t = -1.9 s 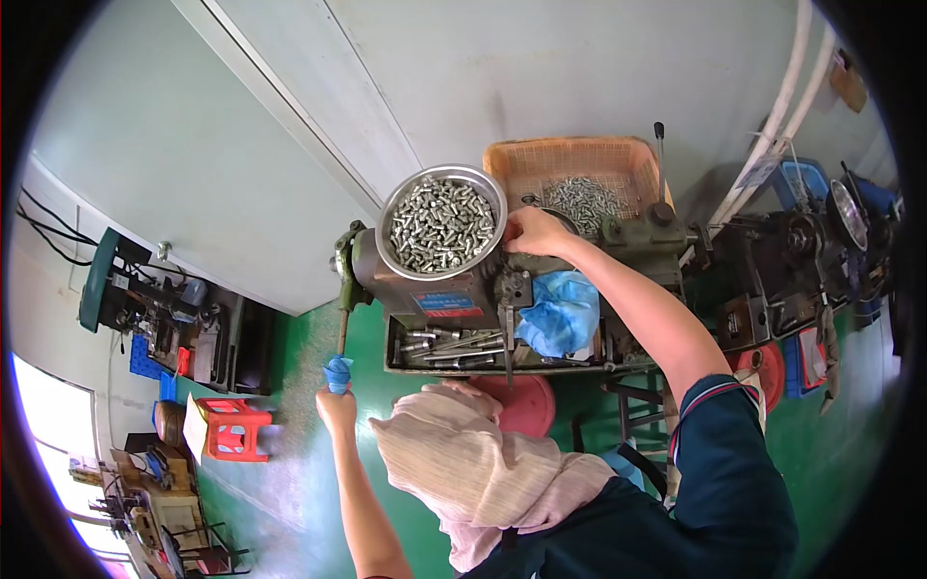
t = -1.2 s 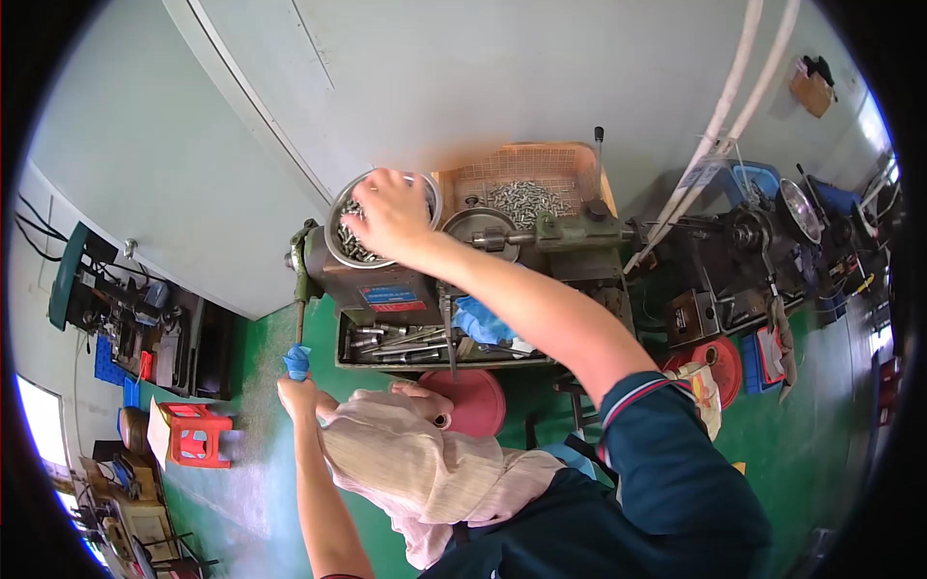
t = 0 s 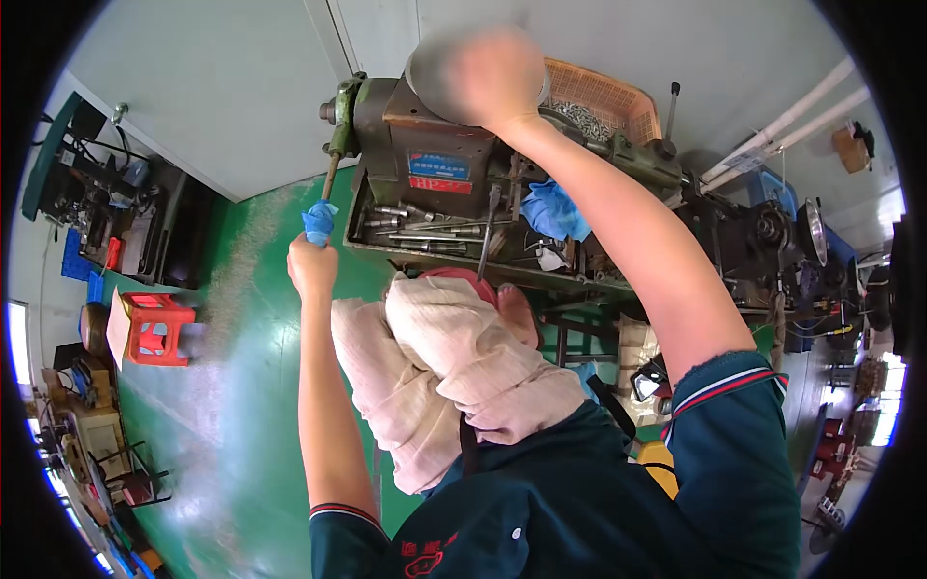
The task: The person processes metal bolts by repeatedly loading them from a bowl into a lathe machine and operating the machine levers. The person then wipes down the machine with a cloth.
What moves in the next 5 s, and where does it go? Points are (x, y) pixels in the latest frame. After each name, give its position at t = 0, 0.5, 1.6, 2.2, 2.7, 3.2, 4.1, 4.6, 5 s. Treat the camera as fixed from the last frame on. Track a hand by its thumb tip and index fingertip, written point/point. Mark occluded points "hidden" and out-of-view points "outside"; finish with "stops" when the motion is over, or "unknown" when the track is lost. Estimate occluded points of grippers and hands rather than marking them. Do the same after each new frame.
dark brown wiping cloth: hidden hidden (635, 242) (655, 241) (680, 260) (610, 304) (571, 286) (588, 295) (552, 295)
right hand: (464, 61)/(470, 59) (465, 60)/(470, 60) (632, 258)/(647, 250) (679, 235)/(672, 235) (696, 258)/(684, 246) (620, 303)/(616, 290) (583, 288)/(577, 280) (595, 290)/(592, 284) (558, 284)/(552, 276)

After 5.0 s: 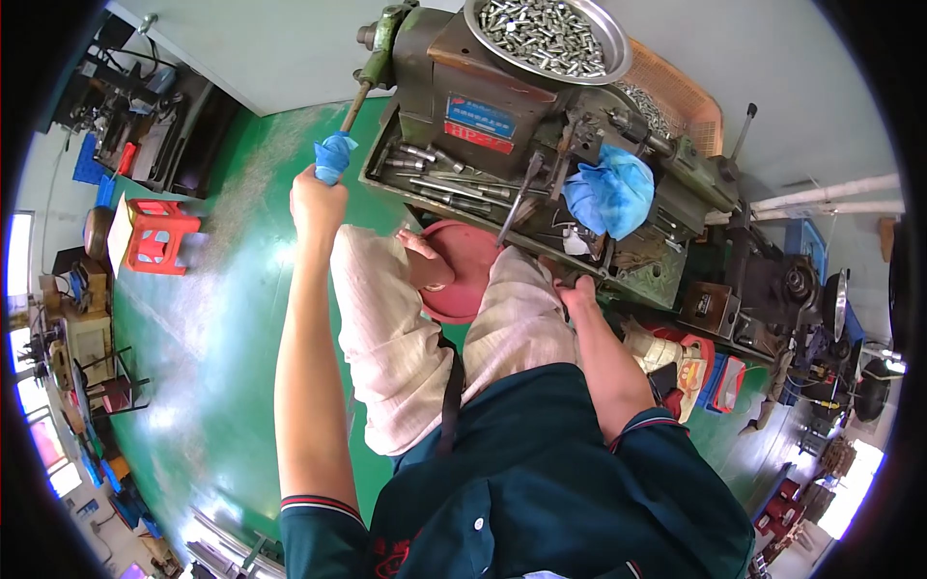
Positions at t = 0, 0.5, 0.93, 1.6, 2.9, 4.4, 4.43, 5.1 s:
dark brown wiping cloth: (568, 278) (491, 249) (483, 244) (410, 219) (449, 229) (600, 303) (605, 306) (509, 251)
right hand: (577, 268)/(573, 259) (499, 241)/(495, 233) (489, 238)/(485, 231) (408, 216)/(401, 217) (452, 218)/(447, 210) (606, 294)/(598, 285) (611, 297)/(604, 289) (518, 243)/(516, 237)

